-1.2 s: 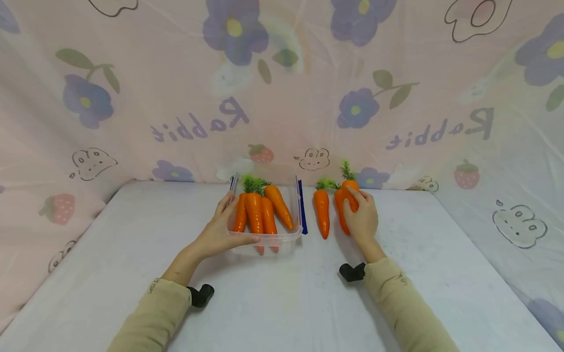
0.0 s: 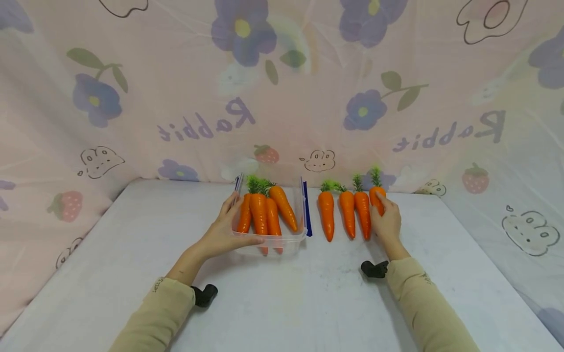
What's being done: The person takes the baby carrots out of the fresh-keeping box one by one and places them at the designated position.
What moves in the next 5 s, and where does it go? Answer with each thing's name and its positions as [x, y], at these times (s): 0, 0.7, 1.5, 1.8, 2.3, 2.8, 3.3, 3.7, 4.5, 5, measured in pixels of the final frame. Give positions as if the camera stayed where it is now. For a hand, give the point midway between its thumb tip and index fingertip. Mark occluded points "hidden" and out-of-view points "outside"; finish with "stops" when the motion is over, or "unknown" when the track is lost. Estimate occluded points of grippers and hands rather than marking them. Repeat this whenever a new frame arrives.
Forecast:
right hand: [382, 200] [376, 199] [348, 186] [338, 183] [309, 178] [284, 176] [264, 183] [257, 193] [252, 210] [255, 205]

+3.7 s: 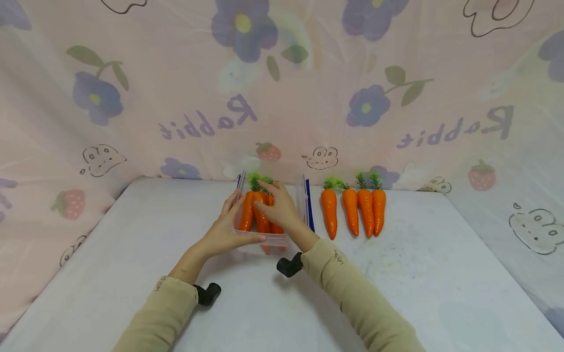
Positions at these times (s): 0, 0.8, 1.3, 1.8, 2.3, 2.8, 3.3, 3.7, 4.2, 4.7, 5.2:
orange toy carrot: [261, 213] [259, 209] [262, 205] [267, 193] [271, 186] [294, 184] [318, 190] [335, 193] [357, 197] [376, 202] [391, 205]
right hand: [258, 191] [254, 208] [257, 203] [262, 188] [266, 182] [289, 179] [314, 184] [333, 186] [356, 191] [378, 196] [395, 197]

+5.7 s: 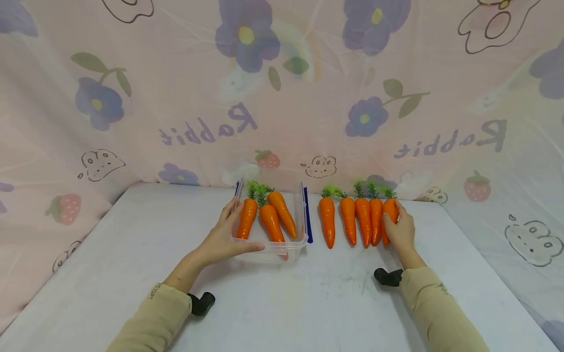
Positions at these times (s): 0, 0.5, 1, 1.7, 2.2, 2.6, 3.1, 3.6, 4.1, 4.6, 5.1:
right hand: [397, 208] [393, 211] [374, 198] [339, 183] [322, 179] [306, 179] [285, 183] [269, 195] [262, 210] [262, 228] [263, 221]

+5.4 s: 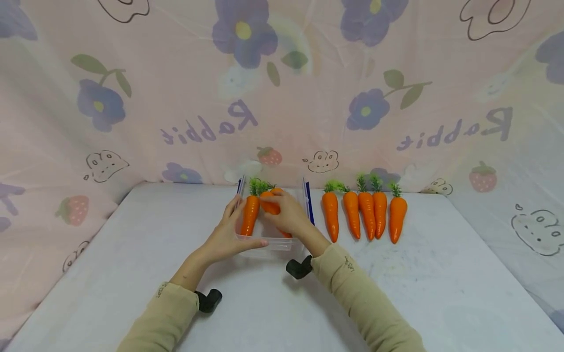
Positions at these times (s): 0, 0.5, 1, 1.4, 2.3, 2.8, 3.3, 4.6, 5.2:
orange toy carrot: [271, 204] [273, 196] [290, 185] [309, 186] [337, 193] [354, 196] [369, 199] [409, 211] [410, 217]
right hand: [264, 208] [267, 195] [284, 184] [303, 182] [333, 190] [352, 192] [369, 195] [415, 205] [418, 211]

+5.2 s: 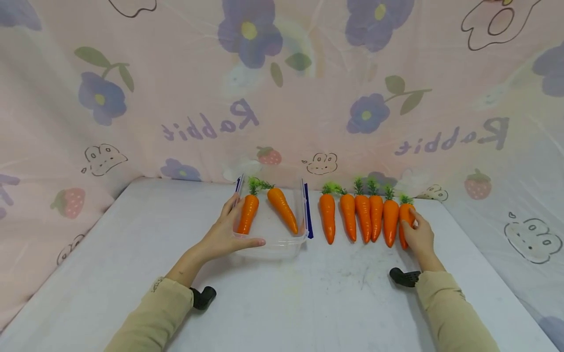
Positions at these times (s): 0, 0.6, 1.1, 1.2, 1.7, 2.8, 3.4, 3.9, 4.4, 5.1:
light orange toy carrot: [282, 208] [282, 208] [282, 208] [282, 208] [282, 208] [282, 208] [282, 208] [278, 203] [275, 210] [273, 193]
right hand: [413, 215] [407, 206] [382, 189] [376, 186] [343, 177] [282, 175] [270, 188] [269, 205] [268, 208] [268, 185]

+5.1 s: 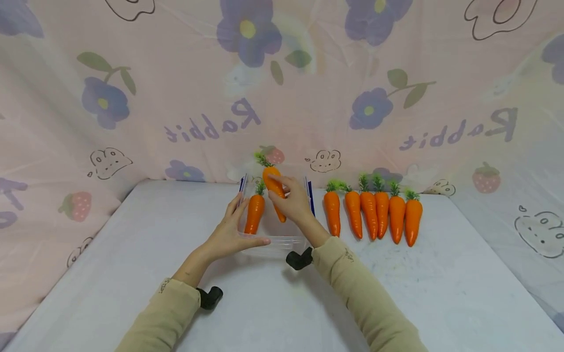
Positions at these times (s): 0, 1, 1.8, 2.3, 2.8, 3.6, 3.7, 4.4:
light orange toy carrot: [276, 192] [305, 185] [344, 190] [368, 197] [388, 202] [414, 210] [418, 211] [431, 219]
right hand: [271, 184] [303, 177] [343, 183] [368, 191] [390, 197] [417, 205] [421, 205] [437, 214]

